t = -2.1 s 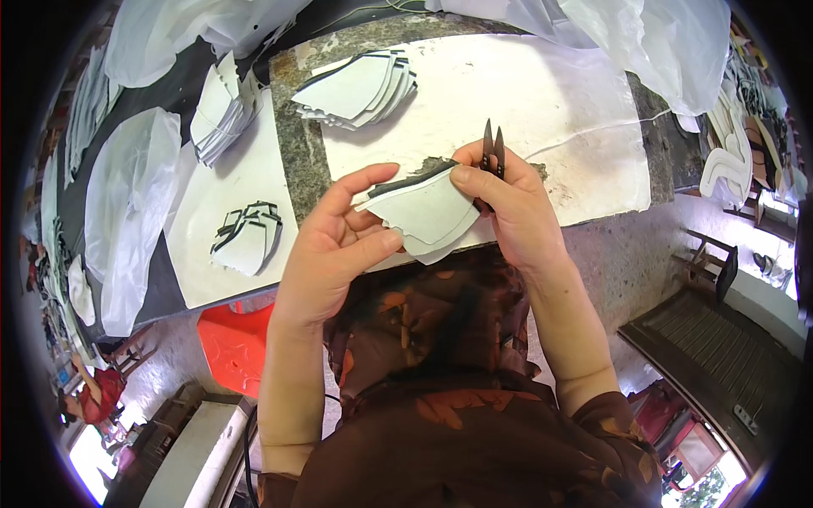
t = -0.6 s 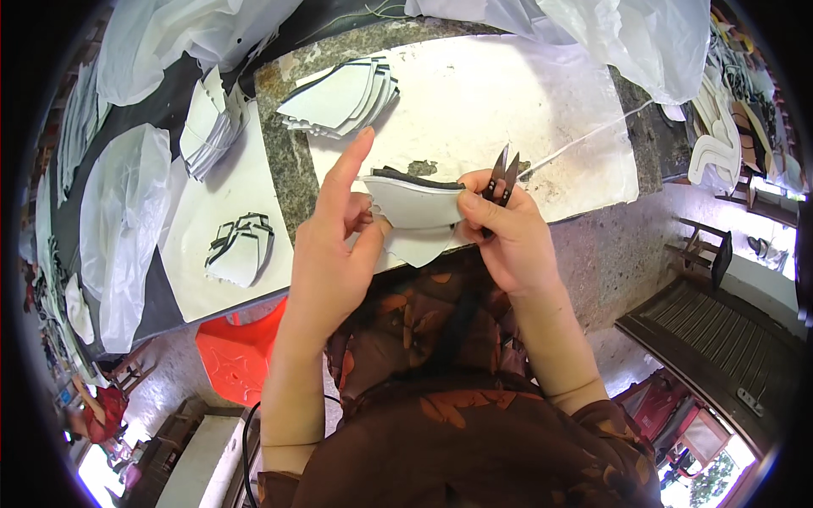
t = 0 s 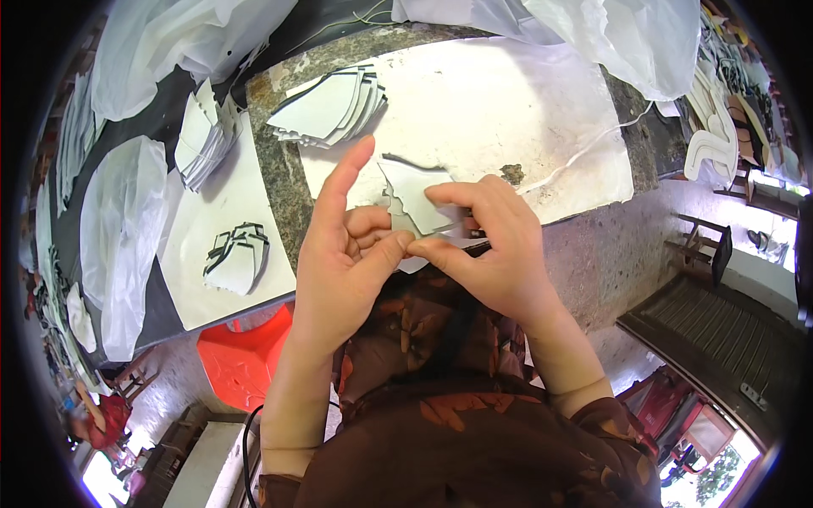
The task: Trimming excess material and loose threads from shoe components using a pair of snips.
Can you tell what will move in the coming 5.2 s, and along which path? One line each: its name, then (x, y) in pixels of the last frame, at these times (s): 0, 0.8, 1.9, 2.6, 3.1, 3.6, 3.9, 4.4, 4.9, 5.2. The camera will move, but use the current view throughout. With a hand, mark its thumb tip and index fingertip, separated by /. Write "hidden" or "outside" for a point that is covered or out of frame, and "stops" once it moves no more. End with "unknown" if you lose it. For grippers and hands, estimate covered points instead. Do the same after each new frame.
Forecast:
black thread snips: (465, 229) (489, 296) (474, 221) (463, 218) (449, 263) (429, 321) (424, 269) (485, 188) (394, 207) (452, 182)
long thin white tape strip: (581, 154) (600, 185) hidden (555, 156) (533, 171) (509, 200) (509, 178) (542, 150) stops
pale fabric shoe piece with black edge: (417, 216) (431, 228) (428, 278) (398, 273) (233, 264) stops
pale fabric shoe piece with black edge: (413, 179) (413, 179) (413, 179) (413, 179) (413, 179) (413, 179) (413, 179) (413, 179) (383, 238) (400, 232)
thin stack of pale black-edged shoe pieces: (406, 248) (406, 248) (406, 248) (406, 248) (406, 248) (406, 248) (406, 248) (406, 248) (413, 223) (418, 207)
left hand: (399, 235)/(357, 150) (346, 221)/(360, 198) (418, 285)/(395, 173) (359, 276)/(354, 215) (194, 262)/(190, 246) (358, 284)/(373, 271) (366, 287)/(367, 282) (364, 265)/(362, 252) (364, 277)/(360, 239) (384, 269)/(378, 227)
right hand: (426, 236)/(434, 194) (462, 253)/(458, 238) (431, 251)/(435, 247) (431, 234)/(417, 236) (422, 273)/(397, 268) (412, 321)/(375, 326) (399, 285)/(393, 283) (463, 201)/(464, 209) (391, 210)/(391, 202) (425, 196)/(425, 195)

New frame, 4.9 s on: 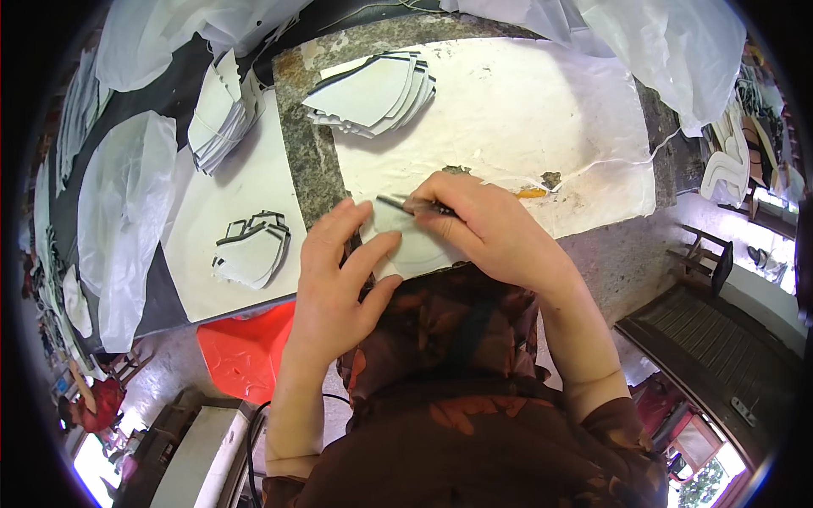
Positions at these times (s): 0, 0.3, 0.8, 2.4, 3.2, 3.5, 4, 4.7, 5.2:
black thread snips: (429, 206) (495, 187) (413, 229) (397, 226) (424, 207) (424, 207) (441, 208) (468, 198) (473, 188)
long thin white tape strip: (592, 165) (592, 160) (566, 170) (553, 160) (565, 159) (568, 158) (575, 152) (587, 144) (591, 142)
pale fabric shoe piece with black edge: (419, 239) (438, 234) (400, 255) (393, 260) (413, 247) (414, 246) (428, 247) (444, 239) (452, 237)
thin stack of pale black-edged shoe pieces: (432, 223) (452, 209) hidden hidden hidden hidden hidden hidden hidden
left hand: (391, 277)/(392, 238) (411, 269)/(410, 225) (417, 287)/(414, 261) (410, 283)/(406, 264) (420, 279)/(399, 239) (427, 278)/(397, 233) (410, 254)/(406, 235) (404, 265)/(422, 229) (406, 261)/(441, 222)
right hand: (428, 209)/(425, 200) (466, 199)/(465, 197) (405, 239)/(412, 233) (399, 234)/(414, 224) (421, 213)/(434, 207) (423, 214)/(436, 208) (436, 216)/(449, 210) (459, 205)/(470, 195) (463, 195)/(477, 187)

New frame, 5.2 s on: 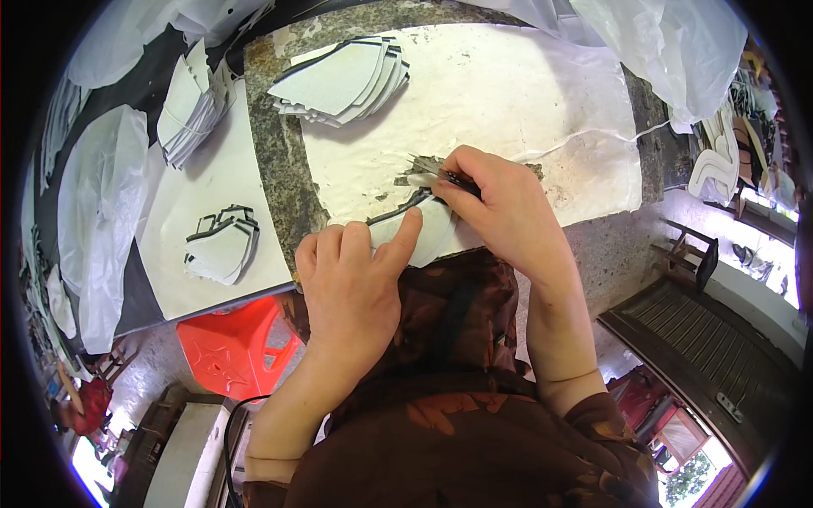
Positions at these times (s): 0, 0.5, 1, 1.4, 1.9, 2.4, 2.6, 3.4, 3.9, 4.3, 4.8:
black thread snips: (451, 178) (444, 172) (470, 188) (465, 197) (473, 219) (442, 215) (443, 220) (440, 219) (448, 197) (465, 210) (466, 206)
long thin white tape strip: (579, 132) (585, 135) (588, 135) (591, 147) (582, 150) (573, 152) (574, 150) (577, 144) (583, 149) (576, 149) (556, 162)
pale fabric shoe piece with black edge: (428, 230) (428, 230) (415, 233) (409, 242) (395, 263) (403, 263) (401, 263) (416, 263) (417, 260) (406, 268) (404, 268)
left hand: (379, 255)/(417, 214) (376, 255)/(413, 212) (377, 245)/(377, 217) (391, 248)/(384, 226) (393, 233)/(401, 227) (396, 235)/(410, 221) (393, 234)/(406, 219) (413, 233)/(422, 220) (414, 234)/(424, 223) (340, 210)/(374, 201) (358, 273)/(361, 262)
right hand: (440, 186)/(455, 177) (434, 183)/(454, 175) (444, 206)/(449, 190) (438, 223)/(441, 211) (471, 222)/(444, 206) (470, 218)/(434, 200) (474, 218)/(437, 202) (440, 236)/(429, 205) (444, 222)/(440, 202) (434, 234)/(440, 234) (420, 225)/(428, 232)

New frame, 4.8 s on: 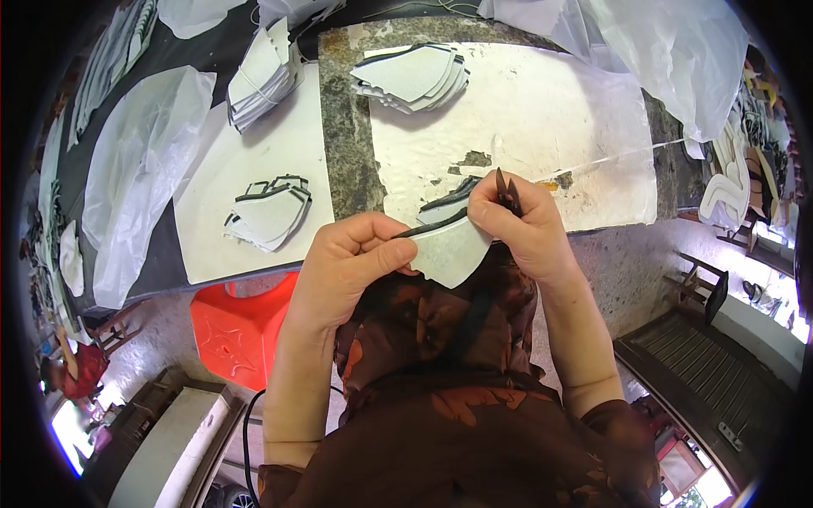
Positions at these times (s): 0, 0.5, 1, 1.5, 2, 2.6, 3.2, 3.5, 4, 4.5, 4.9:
black thread snips: (508, 197) (476, 206) (445, 273) (473, 262) (491, 218) (443, 211) (453, 205) (462, 200) (471, 197) (491, 197) (501, 188)
long thin white tape strip: (589, 164) (589, 164) (574, 183) (593, 178) (591, 175) (583, 179) (584, 181) (587, 180) (589, 178) (592, 175) (596, 172)
pale fabric shoe piece with black edge: (447, 250) (357, 240) (267, 218) stops
pale fabric shoe piece with black edge: (443, 212) (443, 212) (443, 212) (443, 212) (445, 220) (428, 230) (432, 232) (445, 226) (454, 227) (464, 225) (475, 221)
left hand: (407, 247)/(410, 239) (317, 242)/(316, 237) (402, 249)/(405, 203) (434, 252)/(436, 244) (436, 270)/(442, 241) (436, 273)/(440, 245) (431, 266)/(436, 243) (438, 266)/(434, 234) (447, 262)/(434, 216) (439, 238)/(445, 214) (435, 248)/(457, 215)
right hand: (467, 210)/(473, 218) (448, 221)/(443, 221) (442, 278)/(430, 261) (454, 280)/(454, 260) (463, 219)/(469, 219) (437, 219)/(446, 210) (444, 212)/(455, 206) (454, 203)/(468, 202) (466, 200)/(481, 199) (478, 201)/(493, 199) (490, 194)/(505, 193)

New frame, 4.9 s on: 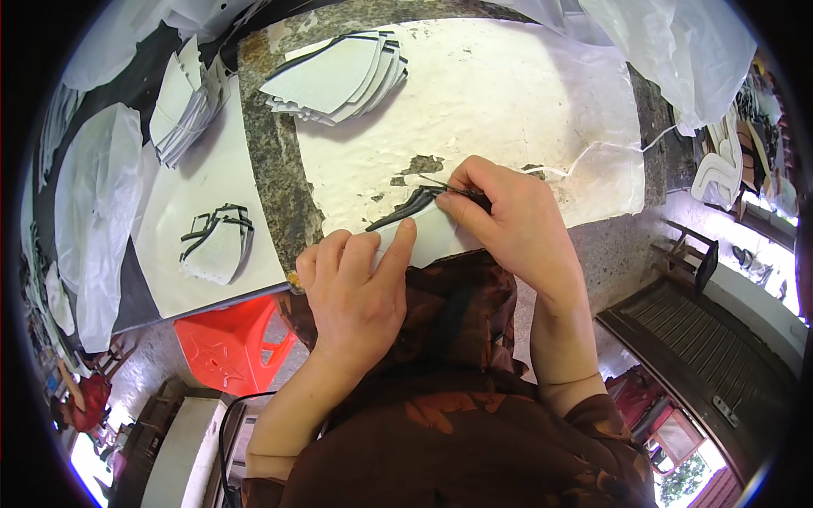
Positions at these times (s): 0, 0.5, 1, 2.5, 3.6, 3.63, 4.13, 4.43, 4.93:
black thread snips: (460, 192) (460, 187) (457, 184) (475, 224) (446, 235) (448, 233) (501, 248) (492, 215) (458, 235)
long thin white tape strip: (574, 164) (574, 160) (577, 158) (585, 161) (578, 163) (579, 161) (595, 166) (593, 150) (580, 164)
pale fabric shoe piece with black edge: (429, 235) (433, 233) (436, 235) (431, 249) (396, 271) (396, 269) (409, 235) (405, 273) (396, 264)
left hand: (390, 263)/(411, 227) (391, 262)/(422, 222) (401, 257)/(424, 210) (429, 210)/(422, 203) (402, 223)/(409, 210) (402, 223)/(409, 204) (406, 202)/(416, 163) (402, 232)/(402, 186) (394, 239)/(399, 220)
right hand: (447, 200)/(465, 196) (445, 194)/(462, 186) (442, 193)/(461, 180) (452, 242)/(457, 205) (413, 252)/(418, 224) (414, 251)/(418, 223) (451, 259)/(449, 257) (450, 251)/(457, 242) (485, 237)/(448, 221)

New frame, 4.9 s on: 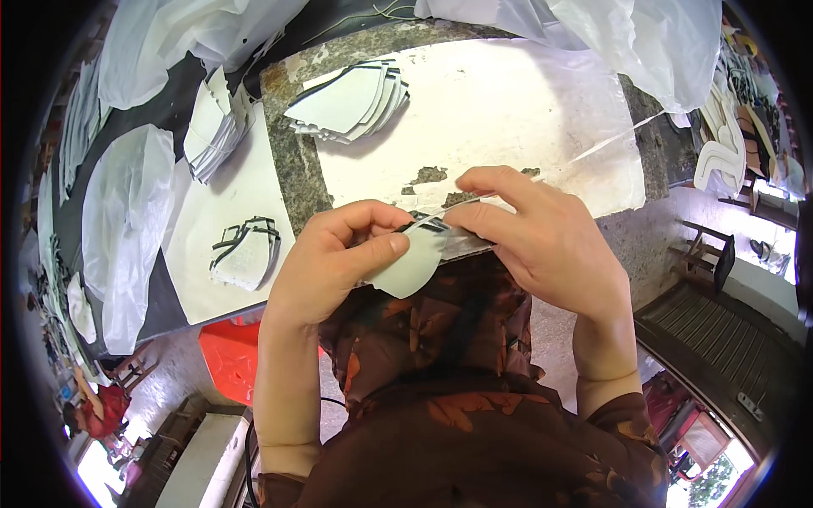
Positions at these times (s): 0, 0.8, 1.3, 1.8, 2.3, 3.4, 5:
black thread snips: (462, 232) (458, 232) (479, 203) (486, 212) (452, 231) (432, 240) (394, 236)
long thin white tape strip: (572, 161) (575, 154) (579, 155) (560, 156) (560, 156) (579, 177) (540, 144)
pale fabric shoe piece with black edge: (409, 262) (438, 268) (440, 263) (419, 265) (256, 259) (246, 256) (246, 256)
thin stack of pale black-edged shoe pieces: (418, 236) (418, 236) (418, 236) (418, 236) (418, 236) (402, 251) (390, 258)
left hand: (406, 239)/(410, 223) (433, 243)/(442, 223) (434, 242)/(439, 221) (344, 244)/(365, 225) (225, 278)/(223, 262) (387, 281)/(384, 263) (385, 281)/(384, 256)
right hand: (488, 233)/(452, 220) (465, 246)/(460, 221) (469, 218)/(462, 202) (443, 234)/(453, 240) (424, 241)/(420, 246) (409, 252)/(412, 239) (399, 241)/(400, 228)

